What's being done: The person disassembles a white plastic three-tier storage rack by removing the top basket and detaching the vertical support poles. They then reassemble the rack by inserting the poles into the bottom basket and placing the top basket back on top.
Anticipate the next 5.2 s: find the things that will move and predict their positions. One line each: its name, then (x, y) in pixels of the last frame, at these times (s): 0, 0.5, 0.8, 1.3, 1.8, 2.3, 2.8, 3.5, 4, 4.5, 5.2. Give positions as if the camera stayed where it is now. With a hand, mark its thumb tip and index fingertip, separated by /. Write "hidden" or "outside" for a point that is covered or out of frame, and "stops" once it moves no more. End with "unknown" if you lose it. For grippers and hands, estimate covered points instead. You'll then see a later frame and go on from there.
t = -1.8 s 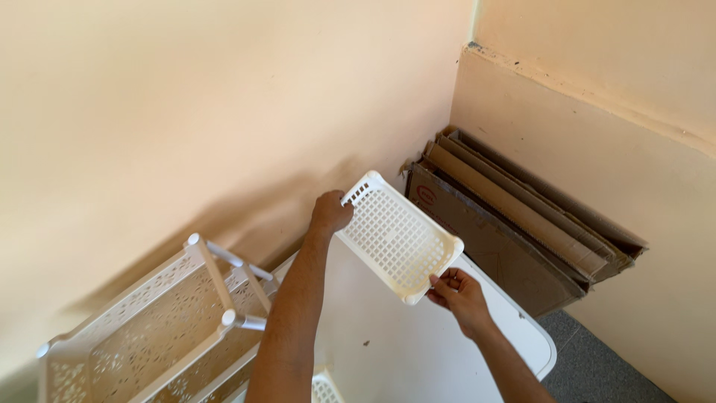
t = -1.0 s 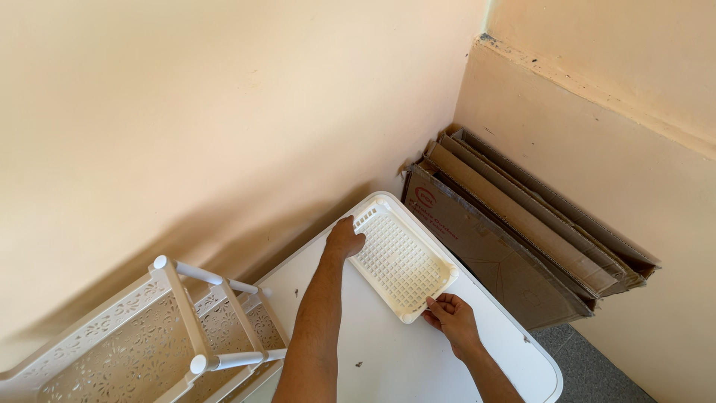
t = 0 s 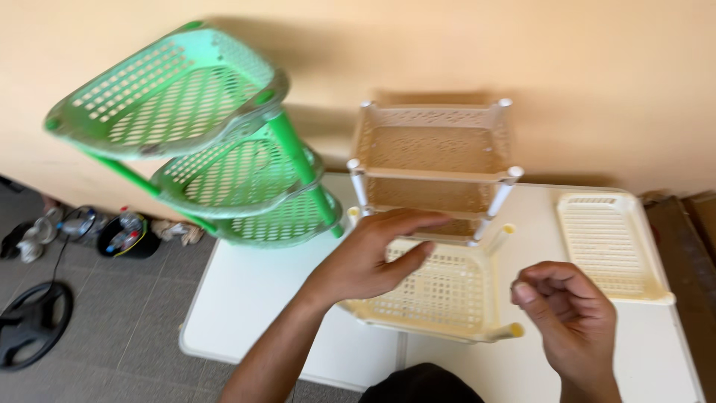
left hand: (433, 251)/(451, 223) (340, 309)/(335, 278) (358, 311)/(353, 283) (356, 307)/(365, 298) (374, 315)/(369, 295) (374, 300)/(363, 275) (380, 304)/(371, 278) (379, 302)/(376, 283) (382, 305)/(369, 278) (383, 304)/(367, 273) (377, 303)/(374, 284)
right hand: (523, 291)/(528, 276) (358, 315)/(368, 289) (334, 312)/(349, 296) (340, 307)/(353, 309) (338, 309)/(356, 311) (342, 311)/(353, 306) stops

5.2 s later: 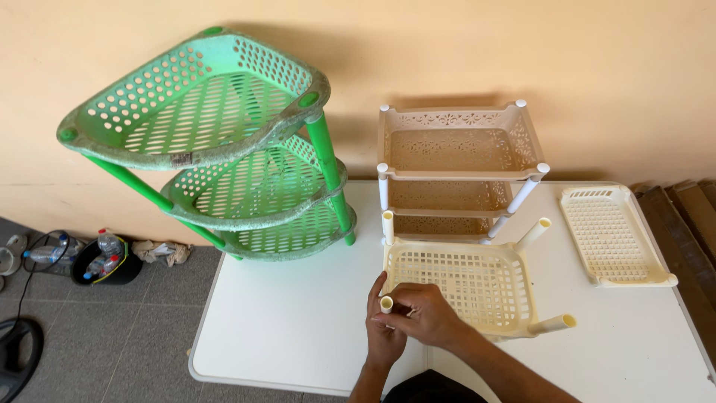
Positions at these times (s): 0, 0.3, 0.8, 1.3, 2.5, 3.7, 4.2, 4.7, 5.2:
white plastic support pole: (387, 307) (386, 312) (388, 311) (389, 312) (390, 314) (397, 307) (508, 297) (551, 290) (548, 279)
left hand: (404, 308)/(400, 289) (404, 312)/(403, 305) (405, 310)/(399, 295) (406, 307)/(402, 294) (407, 308)/(391, 282) (410, 316)/(399, 291) (464, 323)/(474, 308) (517, 325)/(518, 311) (517, 315)/(516, 301)
right hand: (379, 322)/(386, 311) (382, 327)/(379, 316) (382, 326)/(387, 316) (380, 324)/(383, 314) (390, 322)/(378, 300) (397, 316)/(392, 303) (497, 302)/(487, 269) (536, 297)/(532, 266) (533, 290)/(530, 262)

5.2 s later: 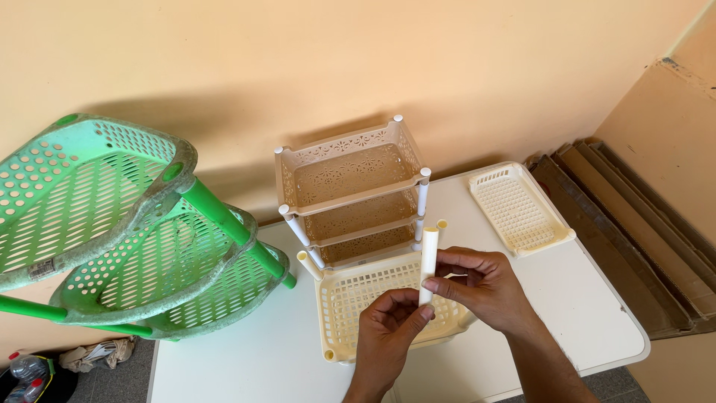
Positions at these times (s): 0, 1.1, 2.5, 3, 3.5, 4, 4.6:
white plastic support pole: (428, 272) (533, 274) (530, 277) (541, 278) stops
white plastic support pole: (470, 311) (470, 311) (470, 311) (470, 311) (470, 311) (463, 325) (467, 325)
left hand: (426, 310)/(426, 297) (531, 311)/(526, 295) (538, 301)/(531, 288) (569, 334)/(561, 313) (476, 347)/(481, 334) (467, 342)/(470, 311) (466, 334)/(465, 322)
right hand: (434, 283)/(427, 257) (537, 292)/(536, 272) (530, 286)/(533, 283) (541, 285)/(545, 277) (515, 312)/(512, 299) (457, 334)/(470, 319) (461, 331)/(468, 323)

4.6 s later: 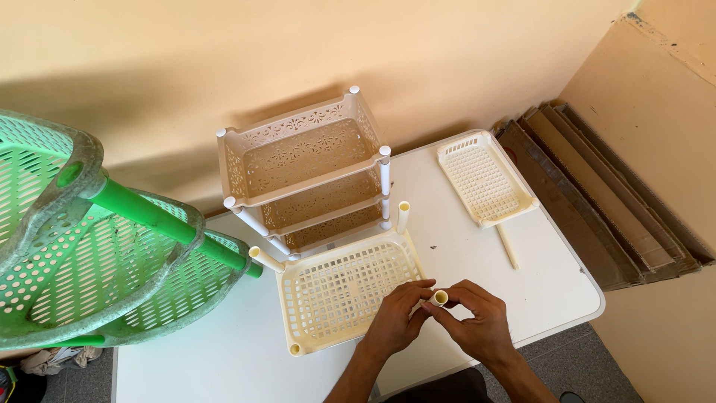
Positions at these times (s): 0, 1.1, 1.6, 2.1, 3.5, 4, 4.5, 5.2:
white plastic support pole: (435, 300) (436, 302) (436, 303) (437, 297) (414, 259) (417, 259) (418, 256) (522, 256)
left hand: (434, 308)/(434, 296) (437, 312)/(434, 299) (444, 316)/(430, 300) (435, 310)/(436, 294) (410, 291)/(414, 285) (413, 291)/(424, 283) (411, 286)/(421, 281) (521, 286)/(517, 278)
right hand: (429, 307)/(436, 298) (430, 311)/(433, 300) (432, 314)/(425, 294) (430, 308)/(436, 292) (420, 249)/(411, 237) (424, 248)/(410, 239) (426, 254)/(416, 242) (525, 270)/(520, 257)

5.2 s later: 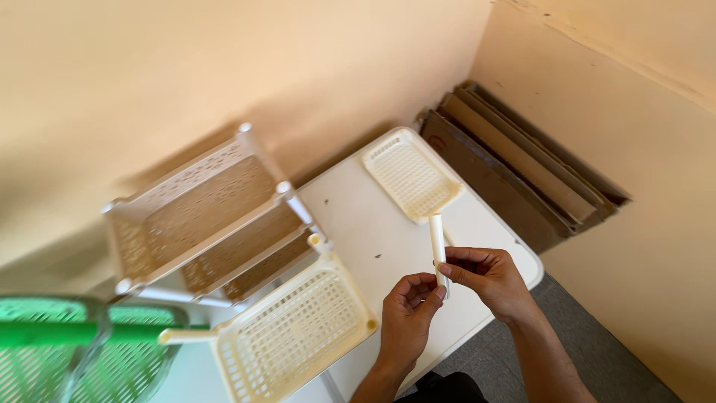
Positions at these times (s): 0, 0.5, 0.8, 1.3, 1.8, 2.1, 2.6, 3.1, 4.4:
white plastic support pole: (449, 238) (449, 238) (449, 238) (449, 238) (433, 236) stops
white plastic support pole: (440, 256) (471, 237) (460, 232) (447, 236) (439, 235) stops
white plastic support pole: (188, 336) (188, 336) (188, 336) (188, 336) (188, 336) (188, 336) (188, 336) (188, 336) (191, 307)
left hand: (442, 289)/(438, 280) (477, 260)/(473, 250) (469, 255)/(459, 244) (462, 255)/(444, 245) (451, 253)/(433, 244) (446, 251)/(428, 242) (446, 254)/(428, 241) (457, 269)/(440, 244) (212, 323)/(204, 310)
right hand: (446, 269)/(441, 255) (473, 244)/(475, 237) (463, 239)/(467, 235) (452, 241)/(453, 235) (445, 239)/(445, 235) (443, 240)/(444, 235) (441, 247)/(445, 236) (434, 236)/(434, 225) (182, 328)/(190, 312)

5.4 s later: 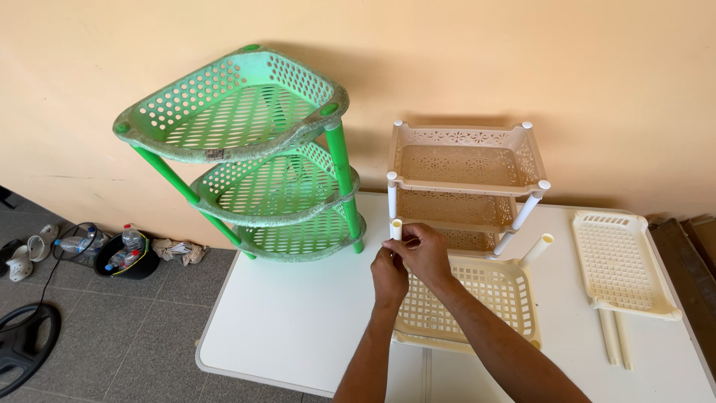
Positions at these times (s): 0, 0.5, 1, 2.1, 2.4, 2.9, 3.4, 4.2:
white plastic support pole: (396, 233) (397, 234) (397, 235) (406, 230) (431, 227) (493, 227) outside (672, 370)
left hand: (397, 254)/(399, 243) (400, 251)/(394, 247) (398, 249)/(394, 249) (414, 248)/(398, 239) (433, 257)/(431, 247) (490, 259)/(491, 245) outside (679, 392)/(675, 381)
right hand: (388, 244)/(397, 236) (391, 244)/(394, 233) (391, 243)/(393, 233) (405, 238)/(399, 223) (435, 235)/(432, 216) (499, 241)/(501, 222) outside (679, 367)/(685, 367)

